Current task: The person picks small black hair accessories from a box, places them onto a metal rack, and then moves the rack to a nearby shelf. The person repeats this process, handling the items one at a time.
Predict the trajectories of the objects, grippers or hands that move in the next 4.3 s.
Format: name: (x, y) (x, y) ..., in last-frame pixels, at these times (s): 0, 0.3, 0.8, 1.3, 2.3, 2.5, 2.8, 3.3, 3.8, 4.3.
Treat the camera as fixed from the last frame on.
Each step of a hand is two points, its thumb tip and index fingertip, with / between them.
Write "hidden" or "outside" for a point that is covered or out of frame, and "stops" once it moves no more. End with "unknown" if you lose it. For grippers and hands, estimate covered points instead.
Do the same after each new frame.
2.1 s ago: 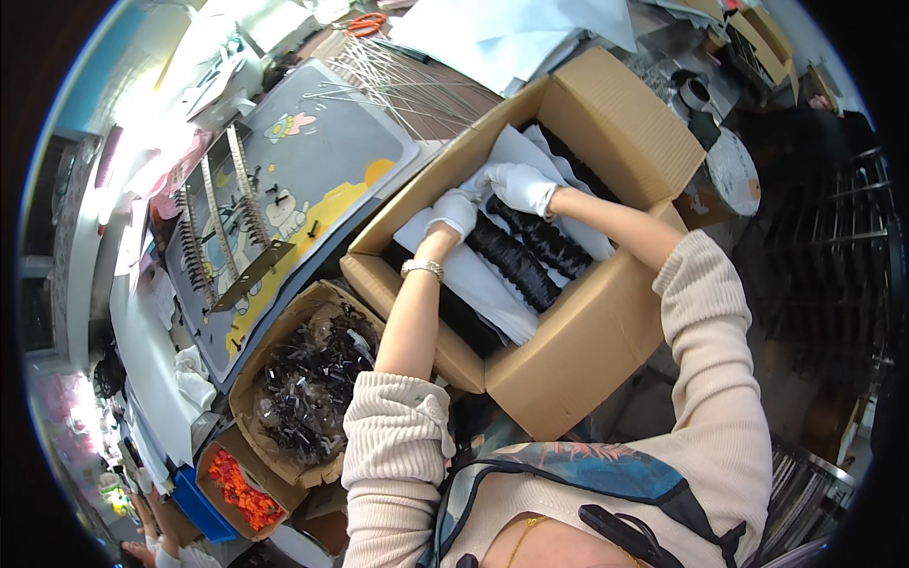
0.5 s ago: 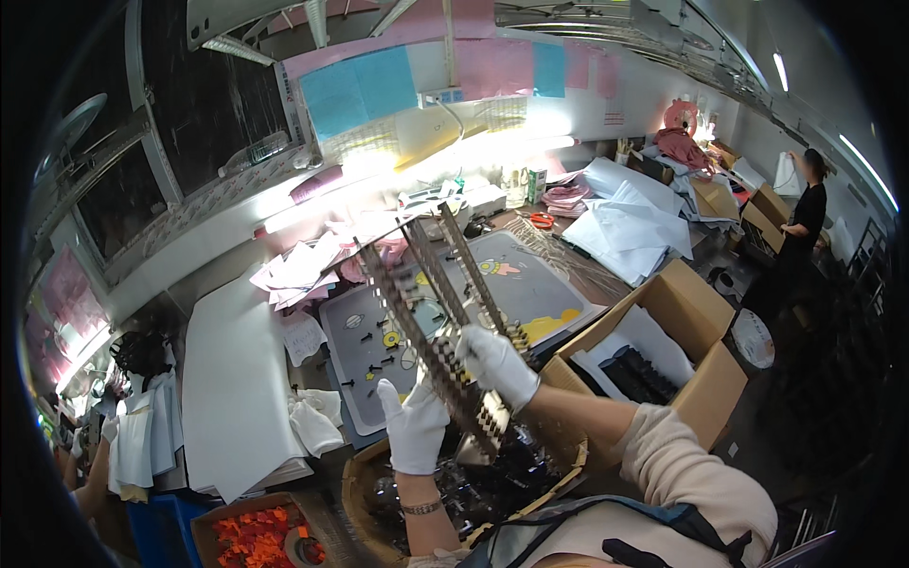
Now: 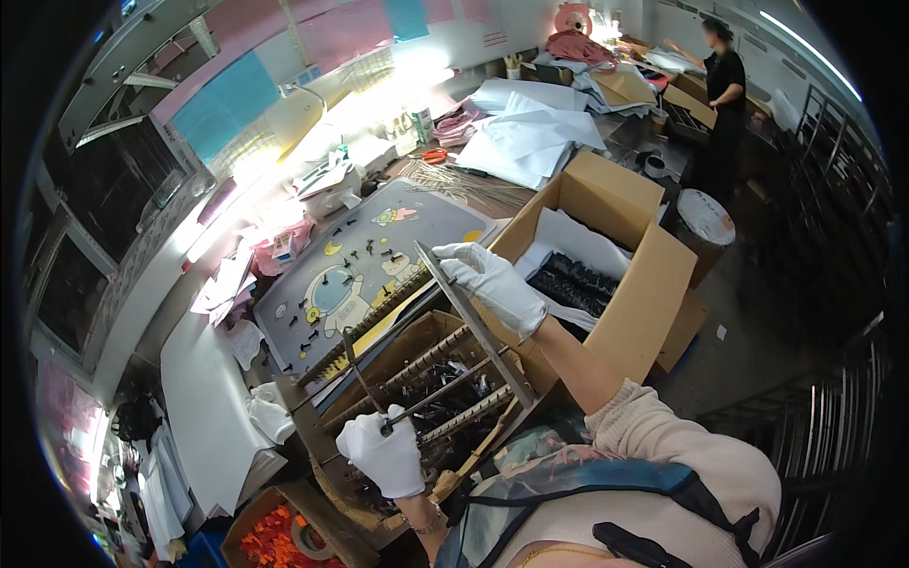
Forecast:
empty metal rack: (409, 372) (399, 397) (400, 399) (439, 408) (298, 280) (299, 279) (291, 276) (343, 341) (422, 402) (403, 412)
left hand: (391, 408)/(387, 427) (411, 420)/(413, 446) (410, 433)/(410, 450) (436, 445)/(425, 460) (355, 301)/(350, 312) (336, 290)/(333, 297) (326, 281)/(340, 299) (348, 370)/(344, 386) (391, 422)/(387, 441) (377, 435)/(376, 459)
right hand: (445, 263)/(435, 253) (476, 283)/(476, 288) (475, 282)/(476, 289) (475, 307)/(481, 318) (309, 267)/(273, 220) (274, 253)/(258, 222) (252, 245)/(240, 221) (394, 257)/(389, 259) (463, 285)/(462, 290) (490, 399)/(491, 396)

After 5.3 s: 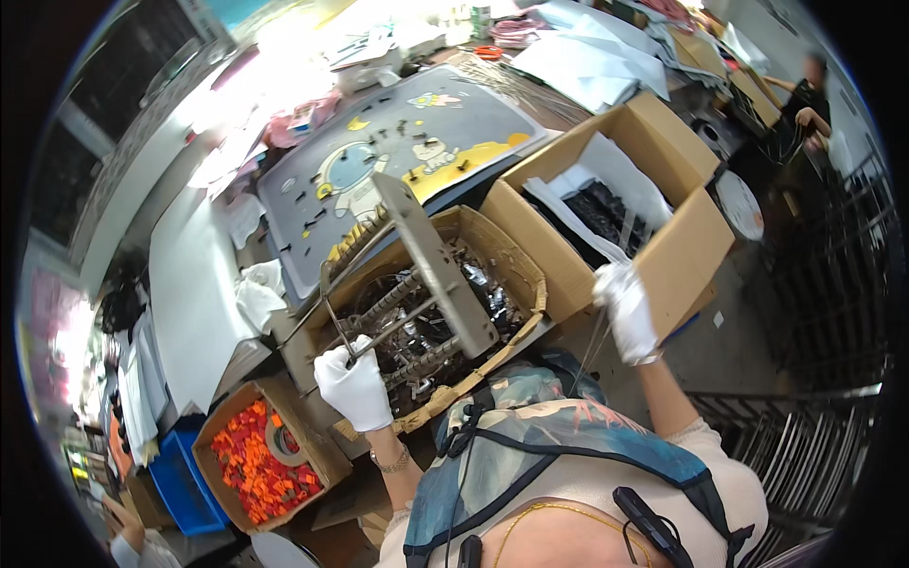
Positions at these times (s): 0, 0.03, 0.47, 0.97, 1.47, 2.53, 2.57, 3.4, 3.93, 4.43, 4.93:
empty metal rack: (398, 295) (384, 293) (368, 353) (354, 346) (328, 323) (695, 265) (708, 278) hidden hidden hidden hidden
thin metal rods: (596, 338) (583, 329) (551, 220) (513, 125) (485, 67) hidden hidden hidden hidden hidden hidden
left hand: (359, 341)/(355, 355) (351, 345)/(350, 354) (324, 338)/(366, 335) (329, 358)/(341, 352) (328, 354)/(343, 360) (640, 270)/(671, 264) (657, 284)/(695, 284) (763, 431)/(771, 430) (809, 413)/(821, 404) unknown
right hand: (629, 260)/(619, 268) (599, 279)/(588, 287) (493, 258)/(471, 242) (486, 195)/(481, 188) (495, 87)/(497, 86) (703, 367)/(718, 351) (702, 379)/(720, 362) unknown

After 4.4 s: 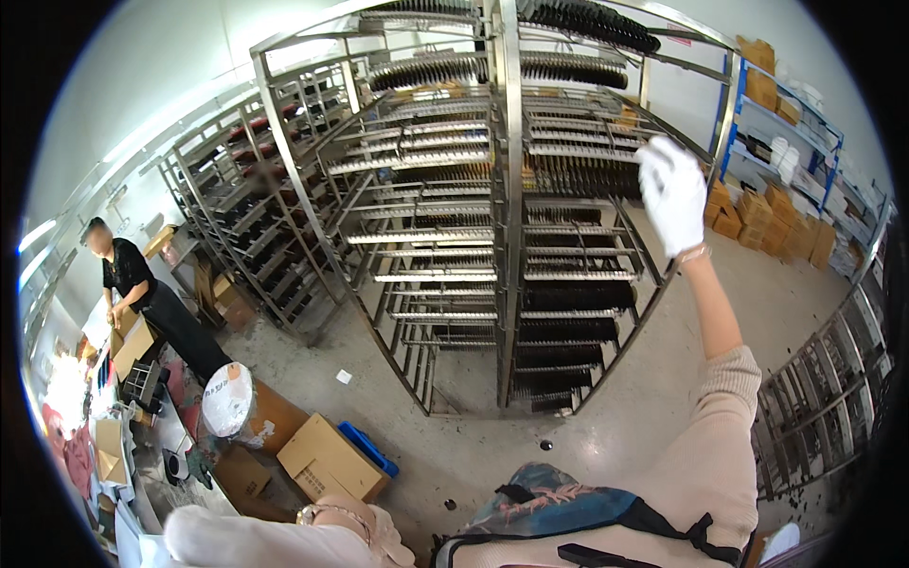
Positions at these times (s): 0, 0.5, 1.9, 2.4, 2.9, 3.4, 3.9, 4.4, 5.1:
metal rack loaded with dark lenses: (585, 168) (585, 168) (414, 509) (461, 518) (273, 520) hidden hidden hidden hidden
right hand: (648, 167)/(645, 158) (592, 132)/(604, 119) (441, 555)/(442, 554) (483, 533)/(472, 517) (348, 540)/(299, 541) unknown

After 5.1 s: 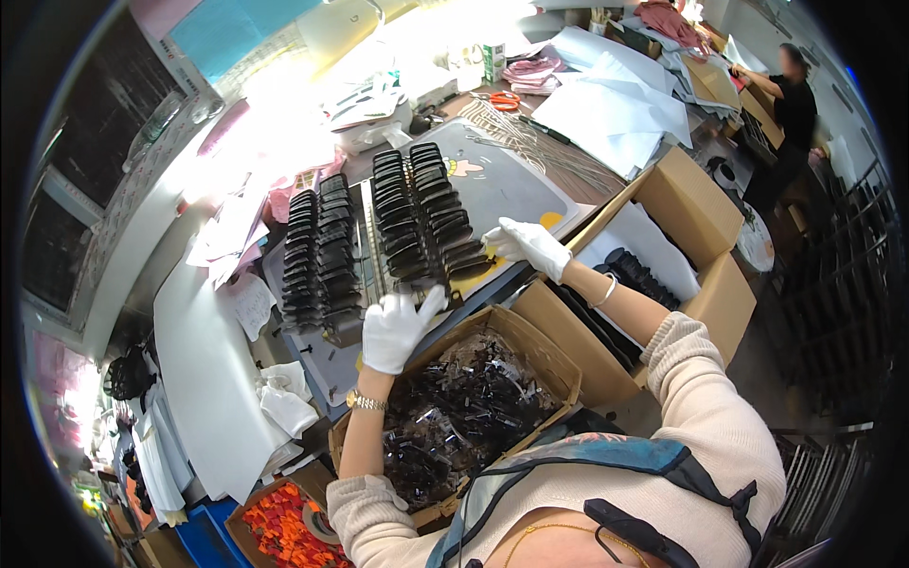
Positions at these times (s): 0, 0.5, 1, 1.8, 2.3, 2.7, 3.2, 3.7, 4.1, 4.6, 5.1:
stack of dark lenses: (454, 258) (454, 258) (471, 276) (453, 279) (462, 281) (455, 280) (459, 290) (440, 276) (455, 274) (480, 273) (482, 332)
left hand: (432, 305)/(438, 282) (456, 311)/(427, 264) (438, 313)/(422, 261) (448, 308)/(440, 274) (443, 311)/(436, 271) (444, 303)/(437, 262) (444, 304)/(425, 267) (441, 285)/(426, 237) (431, 278)/(434, 237) (430, 261)/(446, 239) (452, 252)/(447, 253)
right hand: (500, 219)/(487, 236) (470, 305)/(461, 254) (462, 303)/(451, 257) (468, 305)/(456, 260) (469, 312)/(439, 264) (447, 306)/(439, 250) (430, 306)/(445, 258) (441, 290)/(426, 243) (442, 266)/(443, 253) (457, 270)/(461, 275) (478, 380)/(476, 382)

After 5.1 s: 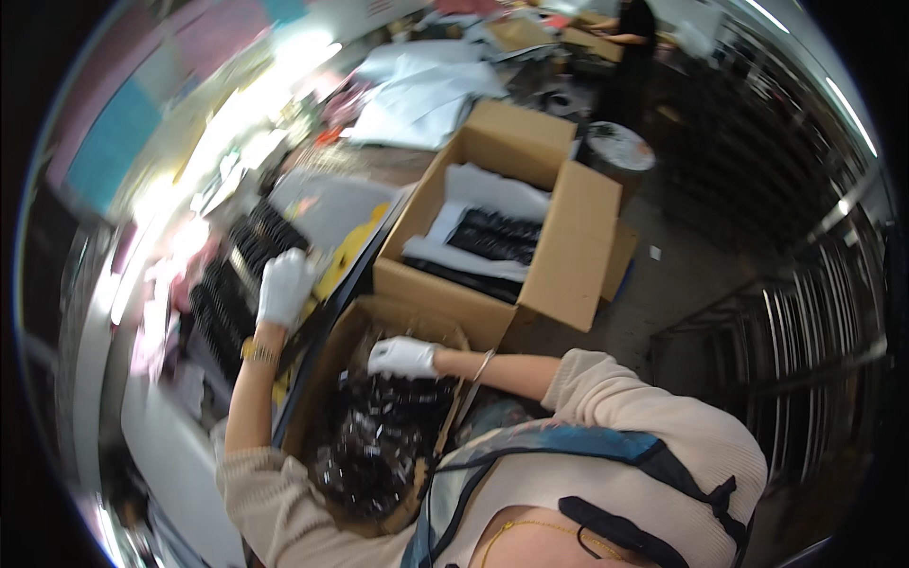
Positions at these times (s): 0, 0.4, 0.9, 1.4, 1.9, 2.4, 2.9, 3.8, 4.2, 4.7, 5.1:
stack of dark lenses: (344, 317) (360, 357) hidden hidden hidden hidden (463, 194) hidden hidden hidden hidden
left hand: (309, 269)/(306, 272) (362, 355)/(341, 336) (388, 395)/(352, 379) (375, 408)/(352, 399) (328, 448)/(330, 437) (317, 475)/(317, 475) (461, 229)/(439, 238) (447, 237)/(445, 247) (441, 219)/(443, 221) (285, 273)/(268, 251) (296, 277)/(285, 252)
right hand: (372, 366)/(376, 371) (377, 350)/(396, 362) (386, 415)/(393, 412) (390, 409)/(381, 386) (355, 452)/(363, 445) (386, 452)/(380, 443) (435, 199)/(436, 204) (458, 232)/(457, 232) (450, 198)/(441, 188) (299, 257)/(275, 228) (309, 259)/(304, 252)

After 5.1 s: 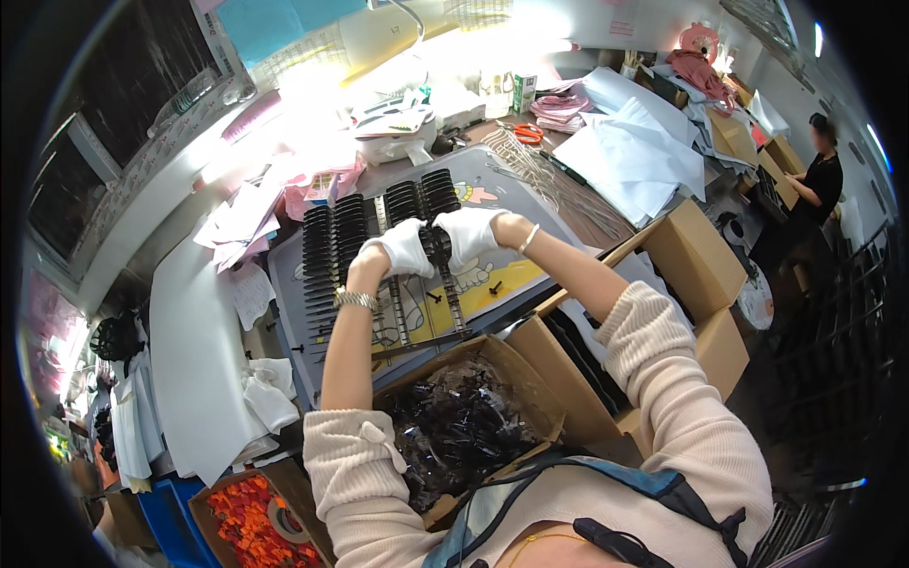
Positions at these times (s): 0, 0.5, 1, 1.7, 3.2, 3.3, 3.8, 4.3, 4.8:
stack of dark lenses: (436, 244) (426, 251) (430, 246) (427, 237) (401, 459) (400, 451) (407, 451) (414, 451) (422, 450)
left hand: (431, 275)/(428, 237) (430, 269)/(428, 242) (437, 265)/(438, 237) (425, 239)/(425, 224) (485, 424)/(473, 407) (486, 422)/(473, 406) (420, 429)/(406, 424) (416, 457)/(396, 445) (436, 451)/(424, 447)
right hand: (453, 263)/(450, 250) (446, 251)/(438, 229) (435, 259)/(426, 237) (440, 230)/(439, 226) (481, 453)/(462, 461) (470, 446)/(451, 455) (410, 427)/(408, 423) (404, 431)/(403, 436) (432, 440)/(441, 453)

